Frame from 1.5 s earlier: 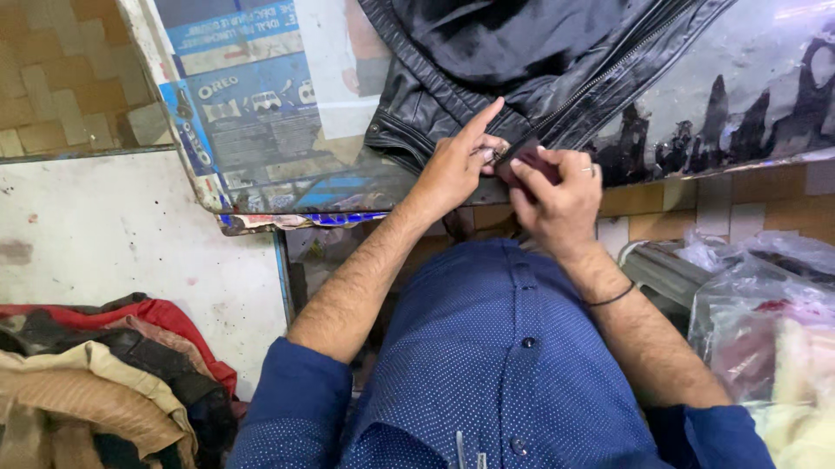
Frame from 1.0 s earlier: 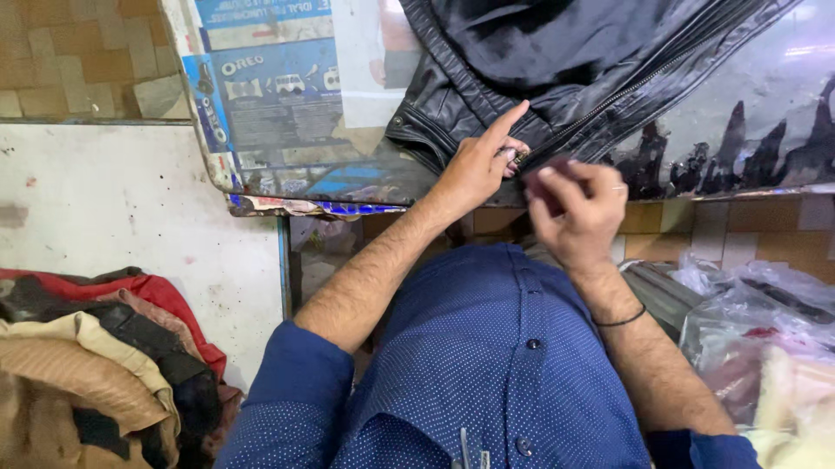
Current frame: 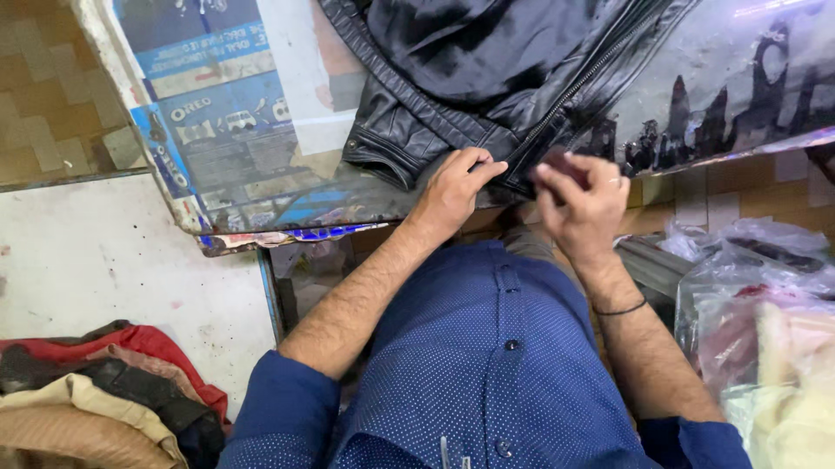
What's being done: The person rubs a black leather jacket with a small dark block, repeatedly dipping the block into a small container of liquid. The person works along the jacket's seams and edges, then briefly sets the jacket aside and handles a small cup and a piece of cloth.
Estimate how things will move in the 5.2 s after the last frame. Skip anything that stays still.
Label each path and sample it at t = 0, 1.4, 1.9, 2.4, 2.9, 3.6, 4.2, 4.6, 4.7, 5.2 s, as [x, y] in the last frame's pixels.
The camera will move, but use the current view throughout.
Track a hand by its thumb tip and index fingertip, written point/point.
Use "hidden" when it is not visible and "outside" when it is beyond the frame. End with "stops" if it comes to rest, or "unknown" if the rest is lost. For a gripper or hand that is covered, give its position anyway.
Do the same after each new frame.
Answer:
black leather jacket: [496, 78] [494, 70] [485, 62] [489, 58] [489, 58] [493, 56] [492, 56] [492, 48] [493, 45] [510, 18]
small dark maroon block: [558, 169] [629, 165] [610, 125] [599, 112] [567, 146] [562, 172] [557, 187] [612, 171] [588, 167] [601, 112]
left hand: [477, 180]/[502, 164] [493, 174]/[500, 161] [481, 173]/[499, 149] stops
right hand: [548, 186]/[549, 170] [604, 166]/[627, 147] [572, 147]/[576, 134] [578, 134]/[575, 122] [559, 156]/[556, 146] [554, 183]/[555, 170] [548, 200]/[547, 185] [570, 185]/[582, 169] [551, 188]/[558, 173] [599, 127]/[595, 114]

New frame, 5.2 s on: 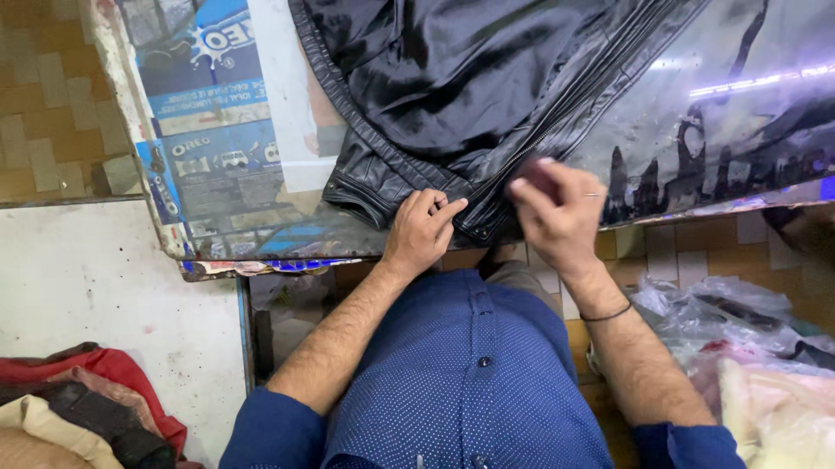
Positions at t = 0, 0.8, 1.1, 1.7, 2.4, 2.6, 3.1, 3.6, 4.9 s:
black leather jacket: [470, 98] [505, 45] [524, 23] outside outside outside outside outside outside
small dark maroon block: [535, 180] [713, 19] outside outside outside stops
left hand: [449, 221]/[464, 202] [450, 213]/[462, 194] [451, 211]/[461, 190] [425, 194]/[400, 185] [553, 64]/[569, 56] [544, 61]/[557, 76] [563, 81]/[551, 114] [559, 125]/[551, 136] unknown
right hand: [544, 190]/[539, 180] [669, 56]/[677, 33] [719, 8]/outside [829, 66]/outside [516, 211]/[499, 198] [511, 219]/[506, 208] [554, 212]/[576, 208] [577, 139]/[523, 138] outside

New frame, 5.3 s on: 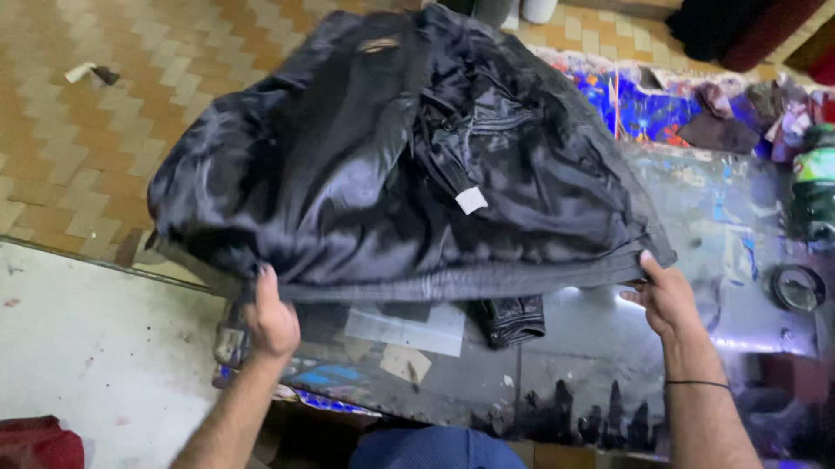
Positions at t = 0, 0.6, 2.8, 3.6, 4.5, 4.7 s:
black leather jacket: [411, 169] [412, 270] [359, 224] [318, 213] [368, 235] [369, 234]
small paper cup: hidden hidden hidden [180, 378] [217, 365] [209, 354]
left hand: [279, 279]/[271, 258] outside/[463, 458] [211, 365]/[210, 361] [229, 384]/[232, 379] [235, 372]/[233, 342] [214, 351]/[219, 332]
right hand: [641, 253]/[628, 255] [642, 308]/[654, 298] [357, 276]/[359, 253] [297, 341]/[263, 342] [333, 357]/[306, 341] [329, 358]/[303, 342]

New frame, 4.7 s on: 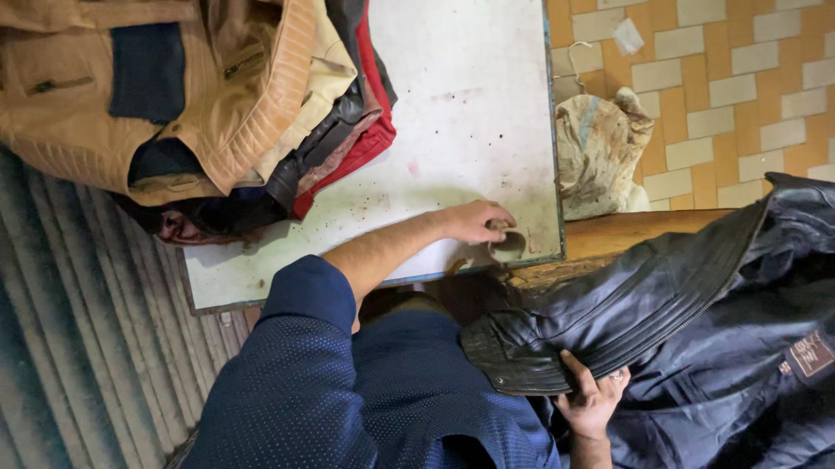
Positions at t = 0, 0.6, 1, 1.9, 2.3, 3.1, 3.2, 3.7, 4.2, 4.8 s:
black leather jacket: [685, 345] [718, 405] [658, 404] [683, 370] stops
small paper cup: [506, 245] [512, 241] [515, 220] outside outside outside outside outside outside hidden
left hand: [507, 242]/[519, 228] [491, 255]/[533, 219] [505, 238]/[524, 181] outside outside outside outside outside outside outside
right hand: [555, 381]/[565, 353] [539, 380]/[552, 350] [524, 375]/[538, 352] outside outside outside outside outside outside outside

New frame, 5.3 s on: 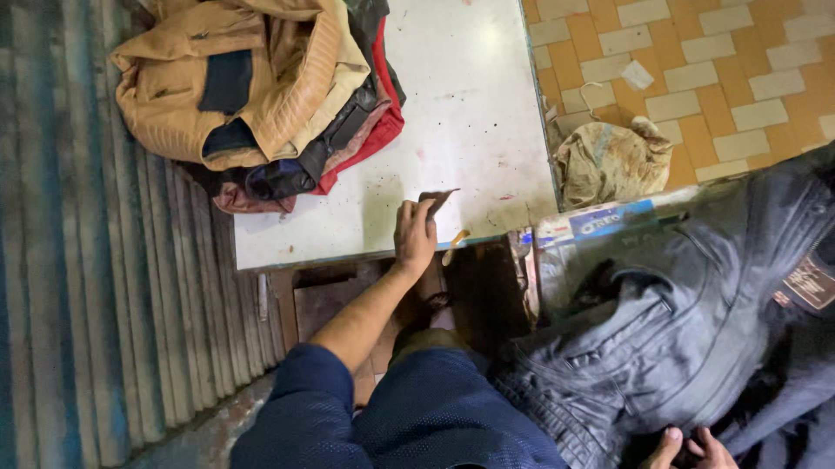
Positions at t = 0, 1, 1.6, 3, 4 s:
dark brown cloth piece: [436, 201] [458, 231] [455, 231] [467, 233] [475, 227]
left hand: [433, 222]/[436, 203] [451, 265]/[466, 238] [452, 262]/[469, 238] [465, 261]/[489, 236] [478, 256]/[499, 233]
right hand: [687, 423]/[713, 426] [667, 462]/[678, 464] outside [647, 466]/[657, 468] outside

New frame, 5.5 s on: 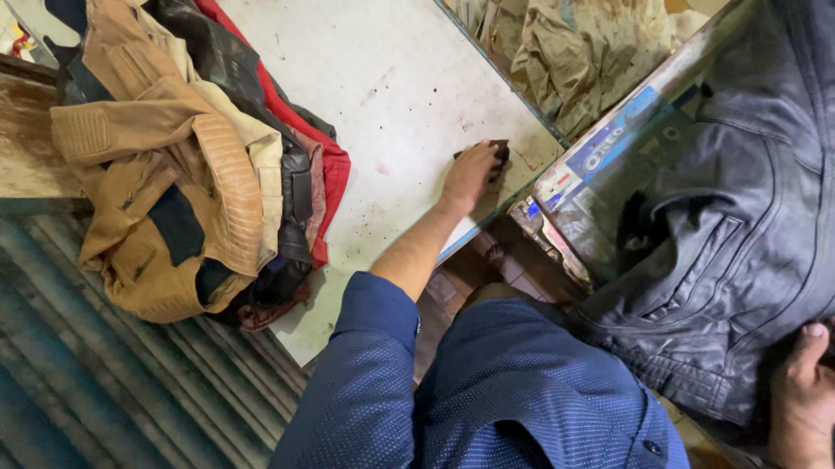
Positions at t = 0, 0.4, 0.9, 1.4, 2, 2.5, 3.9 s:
dark brown cloth piece: [487, 158] [475, 168] [473, 210] [517, 247] [525, 253] [511, 252] [542, 246]
left hand: [493, 168]/[500, 157] [444, 167]/[451, 156] [436, 224]/[460, 193] [468, 265]/[477, 255] [490, 246]/[526, 234] [505, 244]/[528, 242] [499, 230]/[501, 226]
right hand: [805, 340]/[791, 355] [809, 341]/[817, 334] [724, 317]/[747, 294] [551, 234]/[546, 231] [561, 231]/[559, 227] [546, 238]/[549, 233] [583, 230]/[582, 223]

